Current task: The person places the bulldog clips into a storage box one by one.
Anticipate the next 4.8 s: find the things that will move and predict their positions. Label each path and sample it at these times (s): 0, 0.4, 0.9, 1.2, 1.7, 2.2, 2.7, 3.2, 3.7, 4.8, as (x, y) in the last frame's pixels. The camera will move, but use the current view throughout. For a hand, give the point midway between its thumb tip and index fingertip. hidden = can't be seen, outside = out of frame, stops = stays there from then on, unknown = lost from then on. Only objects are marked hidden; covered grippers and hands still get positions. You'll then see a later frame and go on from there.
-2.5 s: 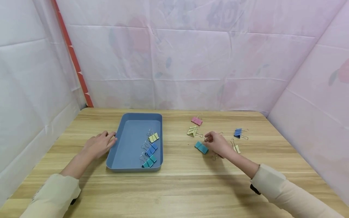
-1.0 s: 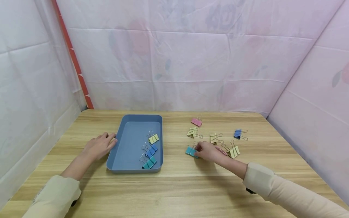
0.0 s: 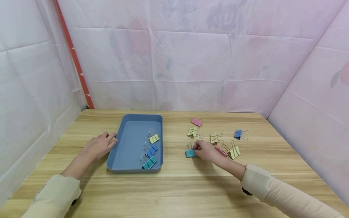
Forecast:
teal binder clip: (190, 153) (190, 153) (190, 153) (190, 153) (190, 152) (188, 152) (186, 148) (183, 147) (180, 145) (168, 144)
right hand: (200, 152) (200, 152) (200, 152) (200, 152) (199, 151) (198, 150) (195, 148) (192, 147) (189, 144) (177, 143)

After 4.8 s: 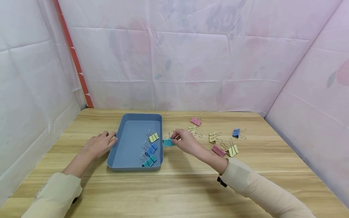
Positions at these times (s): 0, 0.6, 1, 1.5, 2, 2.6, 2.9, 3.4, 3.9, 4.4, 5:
teal binder clip: (168, 143) (161, 143) (157, 143) (154, 143) (148, 142) (141, 144) (138, 146) (134, 150) (132, 157) (133, 162) (135, 161)
right hand: (177, 141) (170, 141) (166, 141) (163, 141) (157, 141) (149, 143) (146, 144) (141, 148) (138, 154) (139, 159) unknown

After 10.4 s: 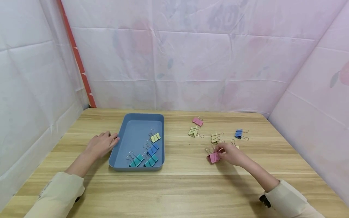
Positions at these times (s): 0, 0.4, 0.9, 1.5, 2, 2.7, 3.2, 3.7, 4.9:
large pink binder clip: (214, 157) (212, 156) (209, 153) (205, 152) (203, 151) (200, 151) (195, 150) (191, 149) (179, 147)
right hand: (223, 156) (221, 154) (218, 152) (214, 150) (211, 150) (209, 150) (204, 149) (199, 148) (188, 145)

